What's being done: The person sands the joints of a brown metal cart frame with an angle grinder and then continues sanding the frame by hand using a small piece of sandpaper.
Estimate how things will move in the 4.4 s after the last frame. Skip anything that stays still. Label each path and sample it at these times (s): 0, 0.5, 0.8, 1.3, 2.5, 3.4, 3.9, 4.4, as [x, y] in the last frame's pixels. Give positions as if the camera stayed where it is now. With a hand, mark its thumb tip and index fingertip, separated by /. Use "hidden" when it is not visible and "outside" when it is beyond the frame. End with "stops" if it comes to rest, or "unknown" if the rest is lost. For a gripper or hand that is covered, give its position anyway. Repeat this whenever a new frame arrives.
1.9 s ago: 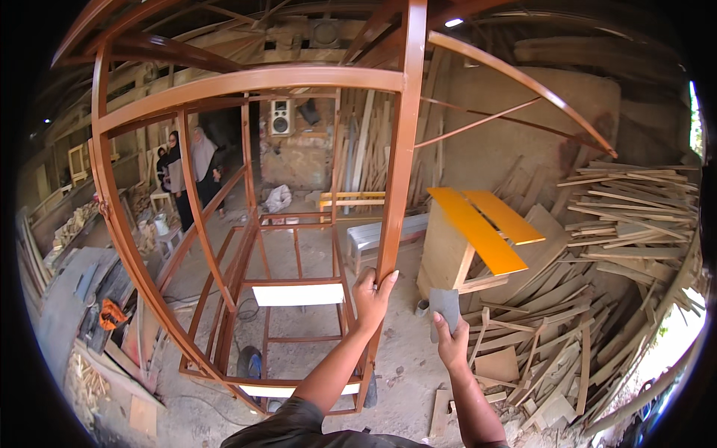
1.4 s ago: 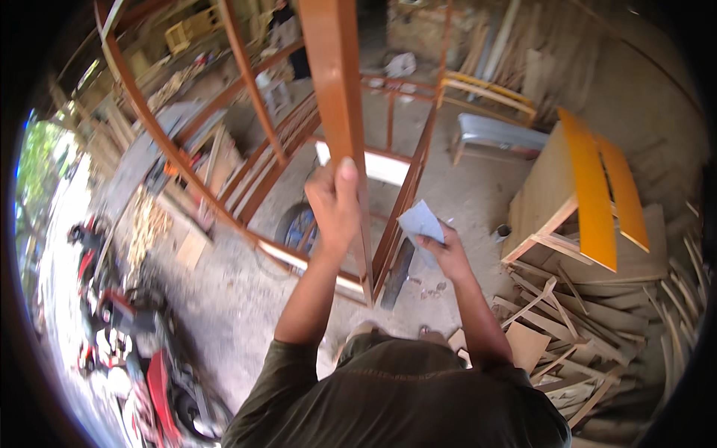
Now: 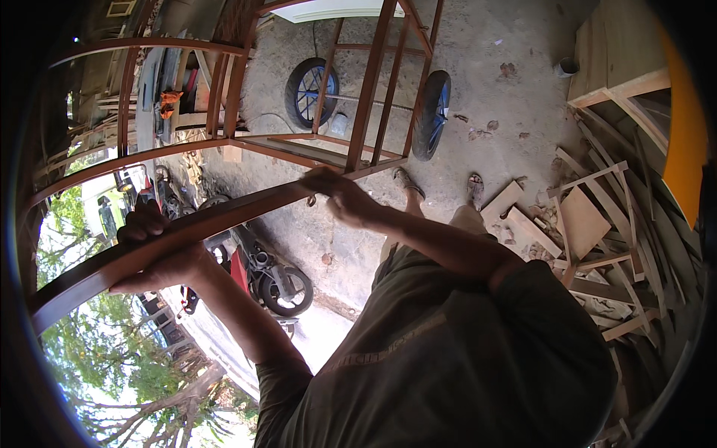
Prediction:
small grey piece of sandpaper: [311, 179] [324, 176] [336, 170] [237, 201] [31, 249] [127, 229] [196, 214] [254, 197]
left hand: [114, 299]/[140, 239] [119, 296]/[145, 235] [121, 278]/[139, 219] [142, 245]/[134, 195] [126, 248]/[120, 196] [138, 257]/[125, 214] [129, 249]/[122, 208] [127, 259]/[144, 208]
right hand: [330, 193]/[296, 182] [336, 187]/[312, 177] [337, 175]/[315, 167] [233, 214]/[215, 191] unknown

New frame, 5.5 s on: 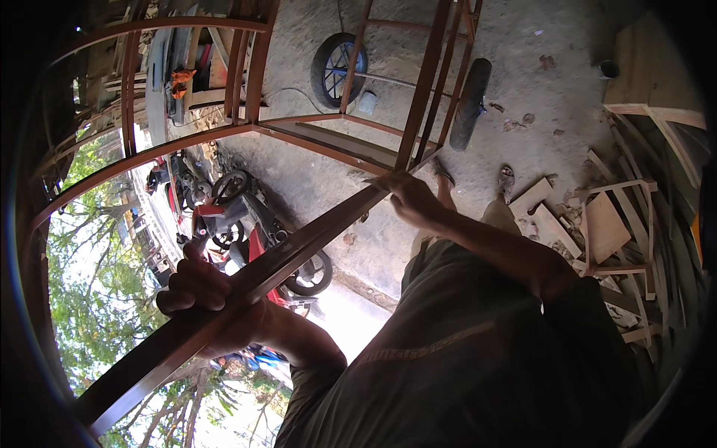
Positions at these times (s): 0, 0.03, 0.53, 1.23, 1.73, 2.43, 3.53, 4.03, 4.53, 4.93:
small grey piece of sandpaper: [379, 181] [369, 188] [369, 180] [363, 185] [338, 204] hidden [182, 334] [229, 291] [271, 229] [395, 185]
left hand: [175, 339]/[191, 302] [176, 339]/[192, 301] [174, 336]/[191, 284] [169, 282]/[194, 239] [162, 297]/[156, 236] [174, 291]/[153, 242] [171, 298]/[148, 242] [168, 300]/[148, 239] [172, 302]/[151, 246] [167, 307]/[144, 238]
right hand: [395, 198]/[370, 183] [387, 203]/[359, 188] [380, 173]/[366, 170] [362, 202]/[351, 179] [328, 218]/[315, 193] [77, 380]/[86, 342] [183, 355]/[147, 310] [226, 315]/[208, 276] [249, 254]/[244, 220] [392, 193]/[392, 183]

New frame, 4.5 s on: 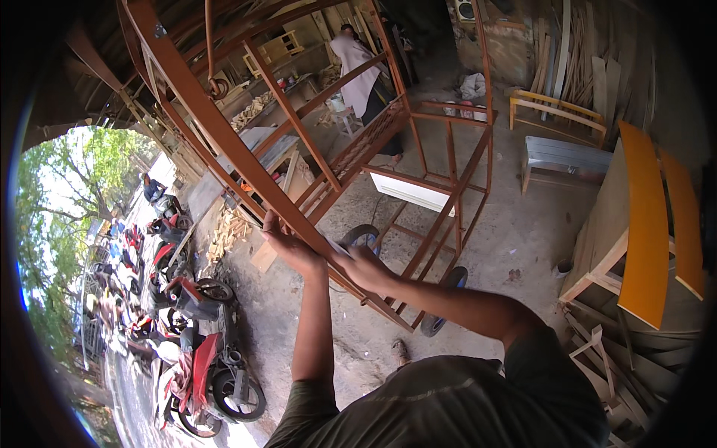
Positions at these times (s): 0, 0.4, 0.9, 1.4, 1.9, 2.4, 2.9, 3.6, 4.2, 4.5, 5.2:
small grey piece of sandpaper: [339, 249] [385, 295] [465, 289] [451, 260] [344, 254] [286, 201] [257, 184] [209, 74] [167, 50] [183, 85] [170, 52]
left hand: [263, 235]/[273, 210] [265, 231]/[277, 203] [273, 223]/[307, 224] [235, 190]/[263, 174] [250, 231]/[264, 207] [286, 263]/[281, 249] [284, 265]/[275, 254] [285, 259]/[289, 242] [289, 254]/[291, 234] [286, 262]/[290, 238] [297, 253]/[317, 250]
right hand: [326, 248]/[323, 242] [383, 297]/[383, 296] [464, 293]/[466, 295] [458, 269]/[455, 267] [336, 283]/[324, 246] [280, 225]/[253, 174] [254, 207]/[228, 157] [203, 84]/[191, 55] [161, 54]/[141, 38] [170, 91]/[147, 71] [184, 64]/[152, 65]

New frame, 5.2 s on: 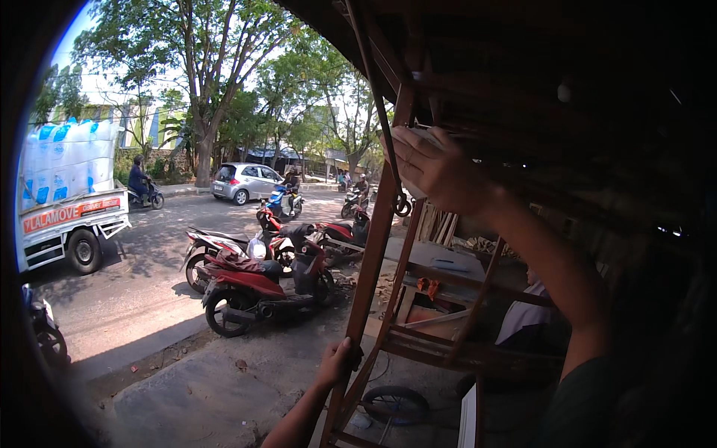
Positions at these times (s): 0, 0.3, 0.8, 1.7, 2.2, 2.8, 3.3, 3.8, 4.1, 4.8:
small grey piece of sandpaper: [410, 157] [403, 151] [412, 172] [412, 149] [403, 152] [401, 156] [393, 226] [383, 295] [367, 302] [384, 232]
left hand: [347, 338]/[358, 356] [354, 344]/[358, 357] [361, 348]/[363, 358] [350, 342]/[354, 357] [342, 344]/[348, 360] [344, 341]/[346, 360] [339, 341]/[346, 360] [353, 343]/[359, 357] [360, 347]/[366, 356] [372, 356]/[371, 362]
right hand: [412, 174]/[393, 153] [414, 160]/[390, 144] [418, 187]/[394, 175] [405, 169]/[409, 131] [398, 174]/[402, 135] [397, 177]/[405, 142] [406, 201]/[395, 168] [382, 318]/[381, 282] [369, 326]/[372, 285] [371, 256]/[385, 221]

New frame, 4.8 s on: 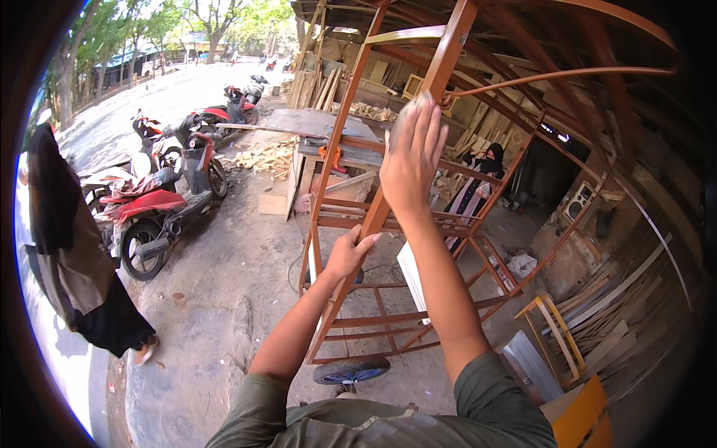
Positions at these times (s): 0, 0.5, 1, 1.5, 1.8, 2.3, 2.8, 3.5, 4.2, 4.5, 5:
small grey piece of sandpaper: [412, 118] [425, 97] [444, 69] [461, 43] [471, 29] [439, 29] [439, 77] [422, 80] [398, 206] [415, 182] [394, 229]
left hand: [378, 236]/[371, 242] [376, 235]/[371, 241] [377, 234]/[373, 242] [376, 234]/[373, 240] [397, 243]/[386, 243] [384, 237]/[374, 238] [380, 244]/[373, 243] [361, 262]/[356, 256] [361, 280]/[353, 272] [357, 287]/[344, 280] [358, 289]/[347, 284]
right hand: [391, 139]/[418, 108] [402, 111]/[432, 87] [428, 33]/[465, 16] [443, 22]/[480, 10] [455, 22]/[481, 15] [422, 23]/[454, 10] [393, 114]/[428, 91] [380, 106]/[419, 79] [369, 230]/[383, 198] [391, 207]/[396, 178] [384, 249]/[379, 228]

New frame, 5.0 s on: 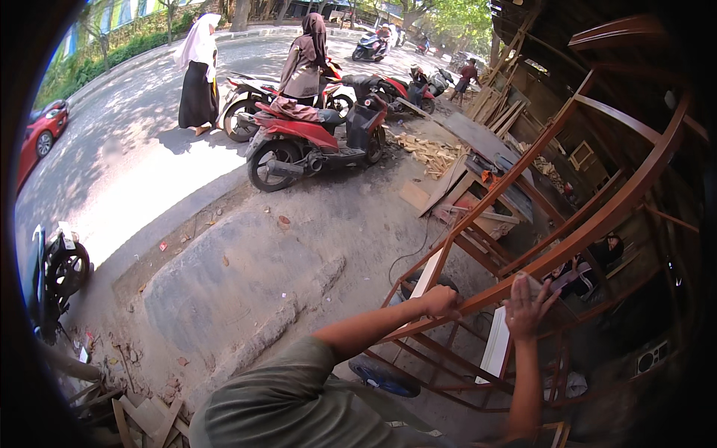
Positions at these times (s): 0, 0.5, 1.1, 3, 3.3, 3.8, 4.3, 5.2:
small grey piece of sandpaper: [527, 287] [484, 312] [473, 318] [597, 219] [453, 332] [549, 240] [581, 229] [579, 230]
left hand: [459, 318]/[452, 307] [445, 320]/[447, 310] [437, 309]/[447, 310] [293, 347]/[290, 356] [300, 363]/[293, 370] [457, 266]/[466, 273] [484, 280]/[489, 294] [475, 284]/[471, 308]
right hand: [506, 299]/[517, 279] [466, 319]/[472, 303] [461, 323]/[466, 308] [570, 249]/[572, 217] [453, 343]/[450, 322] [512, 249]/[552, 237] [544, 238]/[581, 224] [548, 228]/[588, 224]

